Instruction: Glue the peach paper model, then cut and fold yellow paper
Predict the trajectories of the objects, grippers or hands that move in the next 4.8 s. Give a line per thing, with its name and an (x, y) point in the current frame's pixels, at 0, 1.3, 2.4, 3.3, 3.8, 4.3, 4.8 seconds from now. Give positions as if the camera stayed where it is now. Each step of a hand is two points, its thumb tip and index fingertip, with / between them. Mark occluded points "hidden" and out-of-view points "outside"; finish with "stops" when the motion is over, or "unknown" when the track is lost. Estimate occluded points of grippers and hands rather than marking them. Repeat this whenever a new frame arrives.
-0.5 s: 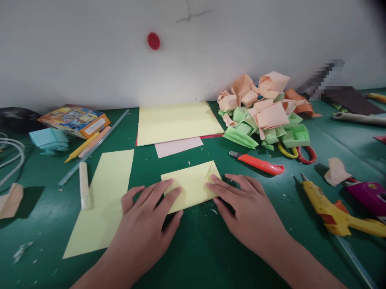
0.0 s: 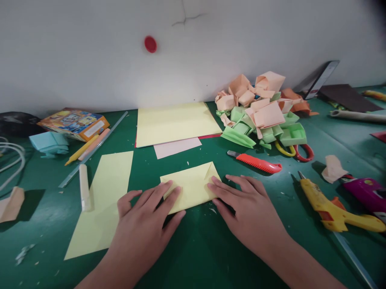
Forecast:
folded yellow paper envelope: (191, 188) (196, 194) stops
left hand: (176, 208)/(179, 191) (182, 217)/(191, 207) (194, 249)/(194, 208) (180, 231)/(195, 209) (182, 232)/(196, 207) (214, 249)/(216, 208) (196, 264)/(198, 213)
right hand: (219, 197)/(208, 186) (217, 208)/(208, 201) (226, 221)/(209, 202) (225, 229)/(212, 207) (226, 228)/(212, 209) (229, 229)/(214, 207) (229, 230)/(214, 206)

